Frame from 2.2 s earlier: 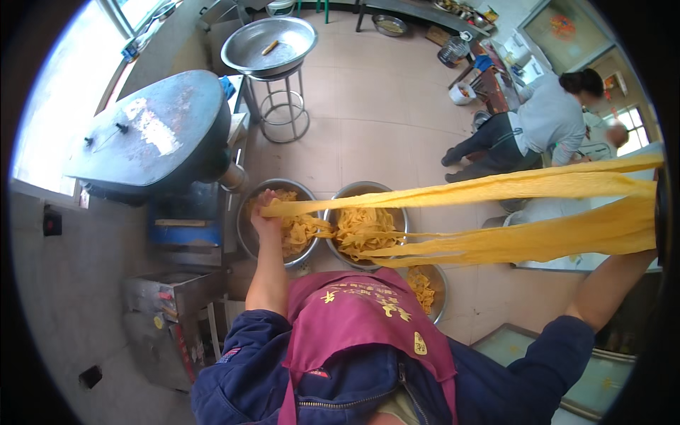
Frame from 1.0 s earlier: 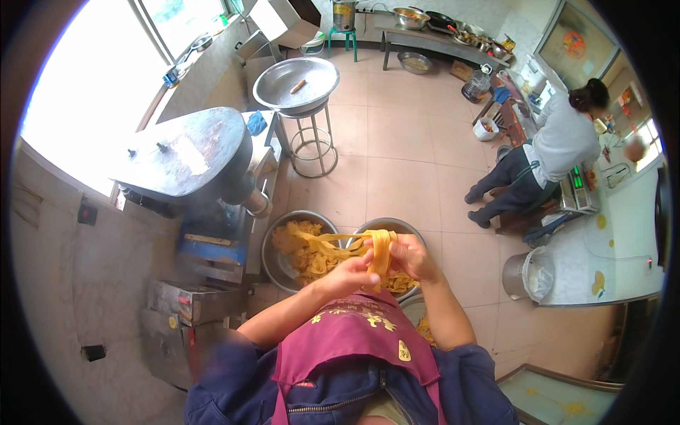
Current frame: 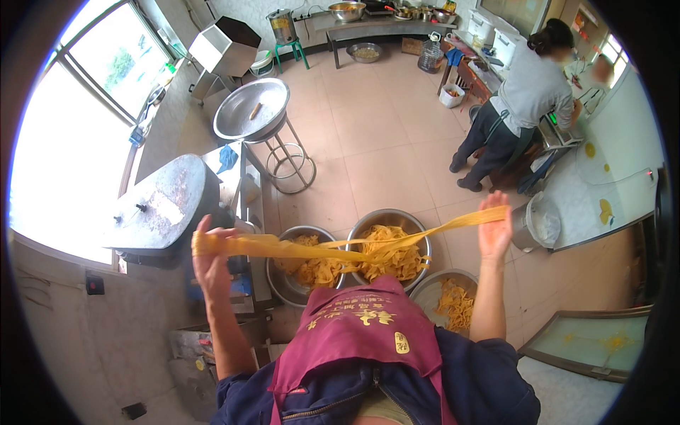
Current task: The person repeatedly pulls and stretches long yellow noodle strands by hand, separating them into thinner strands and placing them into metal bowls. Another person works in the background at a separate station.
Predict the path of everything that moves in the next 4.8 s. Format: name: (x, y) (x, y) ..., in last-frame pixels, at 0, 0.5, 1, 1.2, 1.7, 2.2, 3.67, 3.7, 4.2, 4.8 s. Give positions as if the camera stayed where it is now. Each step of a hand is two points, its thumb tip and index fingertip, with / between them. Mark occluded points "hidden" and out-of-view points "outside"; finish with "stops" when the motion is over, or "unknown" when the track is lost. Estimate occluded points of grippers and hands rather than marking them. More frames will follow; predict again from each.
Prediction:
long yellow noodle strands: (356, 251) (306, 258) (321, 240) (327, 237) (329, 225) (333, 220) (345, 221) (348, 214) (323, 270) (274, 216)
left hand: (228, 247)/(211, 218) (275, 257)/(260, 217) (331, 255)/(304, 193) (344, 254)/(326, 198) (348, 235)/(320, 169) (358, 235)/(331, 165) (313, 198)/(349, 208) (322, 207)/(353, 224) (228, 264)/(223, 208) (220, 203)/(205, 110)
right hand: (508, 209)/(503, 194) (401, 247)/(382, 216) (352, 267)/(343, 248) (352, 261)/(348, 240) (356, 252)/(350, 236) (354, 237)/(352, 225) (372, 243)/(359, 248) (382, 227)/(366, 236) (438, 215)/(424, 167) (337, 258)/(323, 221)

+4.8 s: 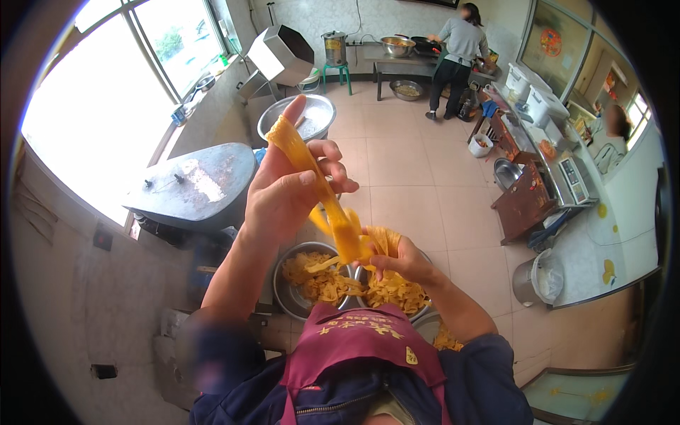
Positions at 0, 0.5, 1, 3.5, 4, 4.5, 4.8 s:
long yellow noodle strands: (331, 207) (316, 214) (330, 271) (488, 240) (509, 279) (430, 250) (406, 256)
left hand: (311, 175)/(307, 101) (195, 147)/(178, 104) (143, 154)/(141, 129) (332, 272)/(338, 273) (342, 253)/(357, 248) (288, 272)/(289, 270) (263, 274)/(267, 268)
right hand: (368, 261)/(361, 229) (400, 259)/(401, 241) (453, 249)/(450, 218) unknown

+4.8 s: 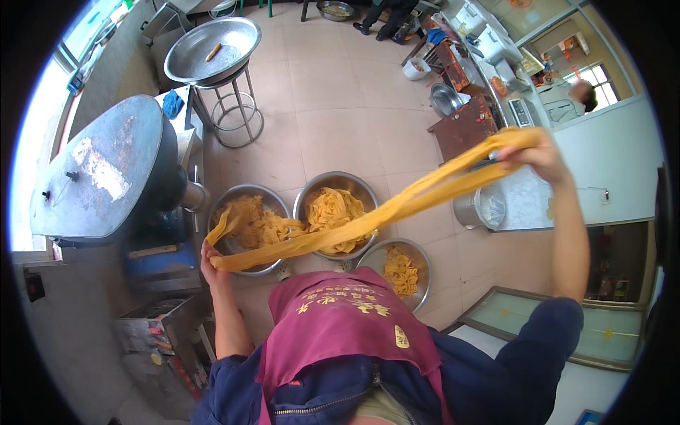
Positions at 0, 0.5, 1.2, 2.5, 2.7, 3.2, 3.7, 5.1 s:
long yellow noodle strands: (382, 215) (286, 218) (347, 235) (372, 254) (379, 247) (487, 131) (442, 245) (452, 313)
left hand: (202, 247)/(204, 239) (207, 280)/(209, 268) (375, 268)/(378, 246) (248, 249)/(246, 199) (321, 315)/(296, 191) (533, 225)/(562, 121) (98, 218)/(86, 139) unknown
right hand: (518, 157)/(507, 153) (365, 194)/(354, 189) (353, 223)/(335, 247) (515, 265)/(497, 259) (490, 255)/(482, 255) (436, 252)/(440, 203) (549, 182)/(545, 166) (588, 159)/(585, 111)

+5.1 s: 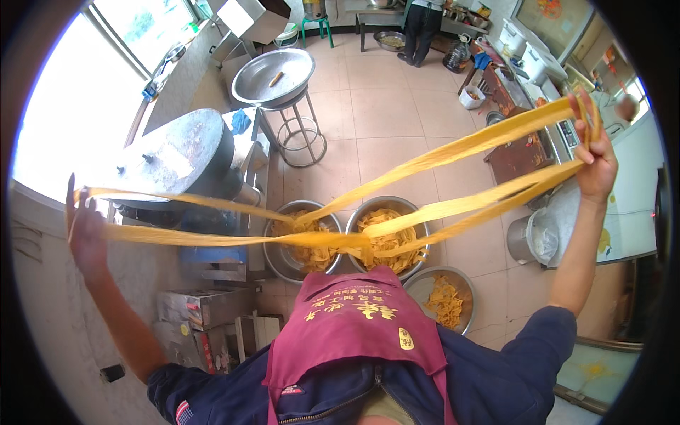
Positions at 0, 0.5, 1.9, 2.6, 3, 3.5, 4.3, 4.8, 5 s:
long yellow noodle strands: (356, 236) (329, 214) hidden (484, 271) (475, 245) (378, 216) (322, 239) (328, 229) (339, 232)
left hand: (88, 210)/(87, 192) (34, 263)/(27, 249) (312, 170)/(369, 172) (297, 211)/(302, 205) (287, 215)/(289, 208) (251, 227)/(255, 221) (248, 259)/(250, 250) (340, 244)/(342, 238) (362, 251)/(367, 240)
right hand: (593, 143)/(583, 92) (604, 150)/(606, 123) unknown

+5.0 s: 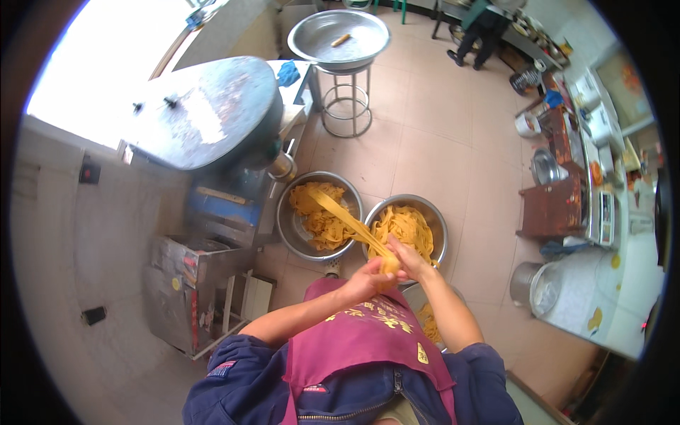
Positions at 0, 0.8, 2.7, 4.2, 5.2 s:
long yellow noodle strands: (372, 242) (357, 273) (493, 62) (444, 343) (480, 320)
left hand: (391, 274)/(399, 262) (316, 215)/(334, 216) unknown
right hand: (388, 244)/(378, 252) (385, 364)/(370, 351) (480, 319)/(484, 293) (627, 248)/(642, 236) unknown

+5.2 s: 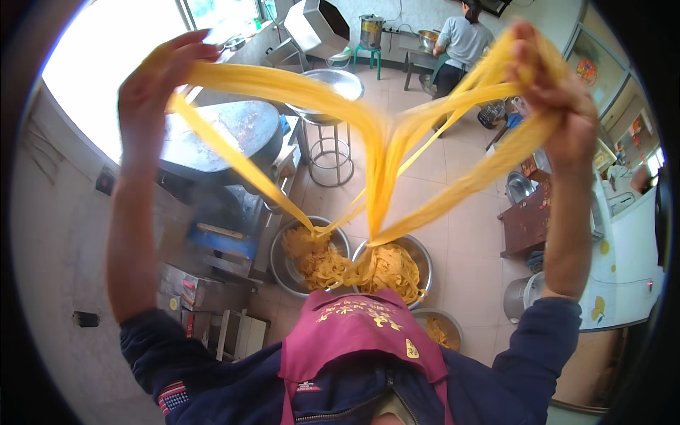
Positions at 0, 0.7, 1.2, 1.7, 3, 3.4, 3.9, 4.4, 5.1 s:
long yellow noodle strands: (372, 138) (344, 225) (356, 232) (445, 156) (444, 192) (475, 228) (500, 262) (438, 232) (356, 219)
left hand: (183, 62)/(205, 45) (59, 171)/(57, 160) (58, 134)/(58, 118) (381, 21)/outside (306, 258)/(311, 248) (333, 245)/(346, 254) (336, 238)/(341, 235) (302, 246)/(305, 243) (243, 242)/(249, 238)
right hand: (541, 89)/(510, 29) (616, 152)/(615, 127) (610, 142)/(610, 117) (575, 96)/(568, 26) unknown

